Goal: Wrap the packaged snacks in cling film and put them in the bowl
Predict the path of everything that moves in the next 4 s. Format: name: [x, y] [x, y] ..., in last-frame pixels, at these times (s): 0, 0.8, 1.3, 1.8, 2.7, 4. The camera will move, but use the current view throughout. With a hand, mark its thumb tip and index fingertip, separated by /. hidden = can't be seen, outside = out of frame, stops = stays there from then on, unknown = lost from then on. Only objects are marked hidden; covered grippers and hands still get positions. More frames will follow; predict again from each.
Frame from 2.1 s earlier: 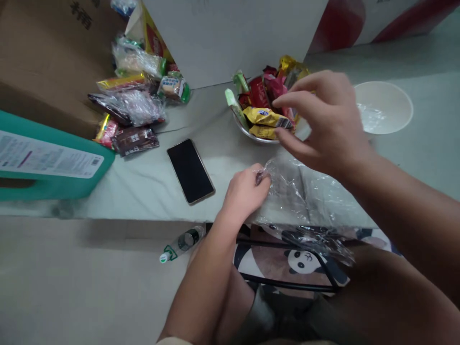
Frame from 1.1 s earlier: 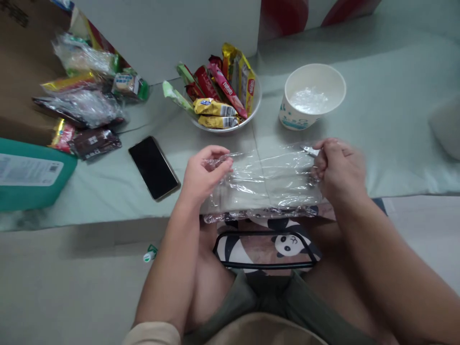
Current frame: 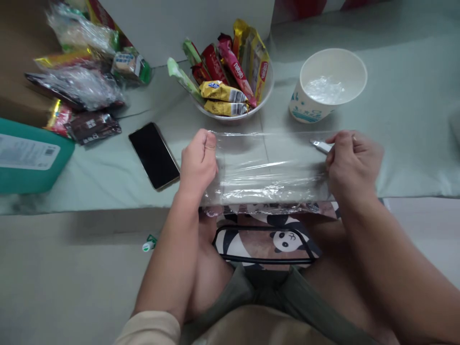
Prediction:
clear cling film sheet: [267, 172] [250, 158] [243, 148] [249, 158] [266, 166] [272, 148]
left hand: [218, 130]/[214, 150] [176, 119]/[179, 135] [146, 124]/[157, 136] [146, 119]/[160, 134] [196, 118]/[201, 140] [218, 129]/[211, 132]
right hand: [337, 132]/[323, 146] [310, 151]/[311, 140] [305, 143]/[304, 155] [321, 145]/[324, 164] [336, 129]/[334, 144] [328, 151]/[348, 143]

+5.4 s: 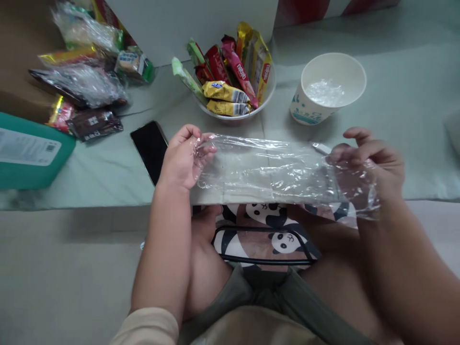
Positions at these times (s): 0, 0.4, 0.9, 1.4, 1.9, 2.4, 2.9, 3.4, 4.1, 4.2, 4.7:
clear cling film sheet: [277, 172] [271, 180] [272, 170] [275, 171] [271, 171] [253, 195] [264, 167] [306, 133] [281, 199] [270, 206] [286, 198]
left hand: [208, 133]/[196, 138] [215, 141]/[209, 136] [211, 133]/[209, 132] [198, 130]/[213, 140] [219, 155]/[214, 131] [244, 179]/[253, 160] [234, 155]/[232, 129] [272, 169]/[274, 160] [266, 163]/[262, 165] [264, 164]/[258, 168] [248, 163]/[254, 166]
right hand: [338, 160]/[355, 167] [317, 166]/[330, 155] [322, 170]/[341, 159] [333, 166]/[339, 160] [331, 165]/[343, 153] [278, 198]/[271, 172] [273, 183]/[281, 186] [299, 158]/[290, 151] [293, 178]/[304, 162] [291, 176]/[304, 162] [302, 161]/[307, 162]

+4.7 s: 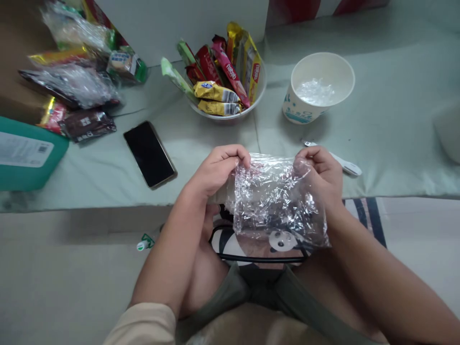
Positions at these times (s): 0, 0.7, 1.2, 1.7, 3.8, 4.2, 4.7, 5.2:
clear cling film sheet: [277, 196] [267, 165] [272, 178] [269, 172] hidden hidden hidden hidden
clear cling film sheet: [88, 86] [88, 86] [88, 86] [88, 86] [88, 86] [84, 93] [104, 107] [236, 157]
red-brown cookie packets: hidden hidden hidden hidden outside [68, 93] [76, 105] [216, 147]
left hand: [240, 162]/[246, 166] [254, 154]/[255, 150] [256, 161]/[260, 153] [254, 170]/[261, 157] [71, 142]/[84, 132] [53, 159]/[70, 137] [59, 151]/[72, 144] [243, 176]/[243, 143]
right hand: [292, 160]/[297, 161] [282, 164]/[287, 154] [292, 166]/[289, 169] [275, 170]/[282, 161] [122, 121]/[131, 121] [114, 115]/[68, 77] [113, 129]/[101, 100] unknown

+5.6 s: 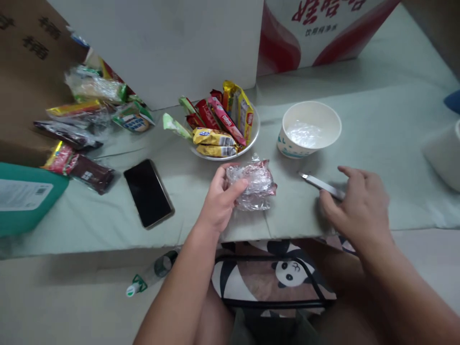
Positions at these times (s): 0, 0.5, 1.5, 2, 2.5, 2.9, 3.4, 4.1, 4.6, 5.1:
clear cling film sheet: [252, 184] [261, 180] [263, 189] [263, 189] [262, 188] [253, 192] [243, 195] [248, 186] [245, 185] [256, 212]
red-brown cookie packets: [253, 180] [261, 178] [262, 189] [263, 189] [262, 188] [266, 194] [271, 201] [277, 189] [275, 189] [258, 194]
white utility knife: [323, 187] [314, 204] [299, 199] [339, 188] [326, 180] [334, 186] stops
left hand: [251, 178]/[239, 168] [262, 184]/[247, 158] [267, 197]/[268, 175] [263, 196]/[260, 171] [251, 187]/[253, 182] [241, 181]/[241, 185] [223, 185]/[224, 192] [225, 183]/[222, 173] [230, 185]/[234, 192] [206, 183]/[213, 190]
right hand: [324, 189]/[329, 171] [321, 209]/[311, 208] [310, 205]/[295, 201] [342, 196]/[335, 192] [327, 187]/[326, 179] [269, 205]/[267, 183] [294, 201]/[292, 195] [347, 197]/[340, 183] [303, 202]/[293, 180] [291, 254]/[284, 258]

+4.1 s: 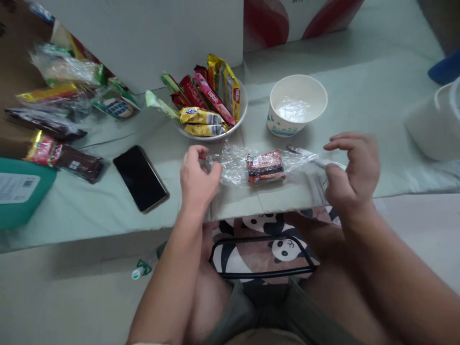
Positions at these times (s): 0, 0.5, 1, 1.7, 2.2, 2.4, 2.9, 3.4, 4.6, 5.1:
clear cling film sheet: [237, 165] [234, 163] [244, 185] [230, 193] [224, 194] [228, 198] [213, 202] [208, 196] [224, 190] [226, 191]
red-brown cookie packets: [265, 167] [263, 166] [248, 173] [248, 173] [248, 173] [248, 173] [262, 170] [270, 172] [191, 68] [208, 40]
left hand: [215, 164]/[211, 154] [218, 162]/[222, 169] [194, 161]/[201, 167] [163, 149]/[178, 174] [213, 181]/[209, 188] [217, 190]/[215, 198] [195, 189]/[192, 197] [175, 179]/[177, 191] [195, 182]/[191, 190] [196, 180]/[192, 190]
right hand: [328, 166]/[322, 153] [290, 177]/[279, 156] [277, 219]/[270, 224] [272, 183]/[271, 161] [273, 184]/[274, 177] [268, 179]/[273, 150] [247, 187]/[254, 150] [259, 180]/[260, 156] [180, 89]/[188, 63] [188, 41]/[200, 27]

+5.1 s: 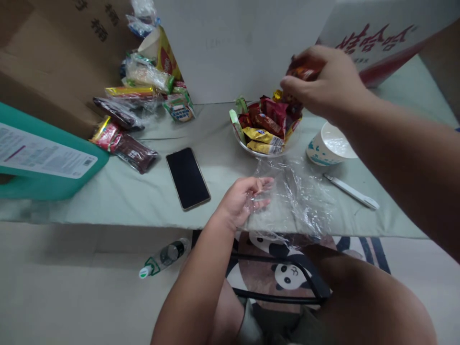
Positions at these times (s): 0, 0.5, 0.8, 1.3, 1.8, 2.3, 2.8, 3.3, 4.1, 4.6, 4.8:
clear cling film sheet: [291, 201] [287, 203] [281, 206] [279, 199] [309, 193] [309, 198] [300, 201] [319, 207] [328, 221] [315, 219] [323, 223]
red-brown cookie packets: [296, 81] [278, 114] [268, 116] stops
left hand: [261, 186]/[254, 194] [258, 187]/[251, 196] [249, 190]/[247, 192] [258, 177]/[233, 197] [252, 175]/[246, 181] [260, 176]/[264, 179] [257, 172]/[256, 163] [269, 213]/[281, 212] [267, 209]/[269, 196] [278, 198]/[275, 201] [284, 199]/[280, 200]
right hand: [285, 80]/[289, 70] [282, 107]/[281, 105] [327, 134]/[320, 130] [314, 192]/[307, 183] [382, 170]/[376, 169] [353, 230]/[364, 231] [295, 230]/[288, 229] [345, 236]/[337, 224] [389, 227]/[377, 234] [363, 224]/[364, 236] [369, 222]/[368, 235]

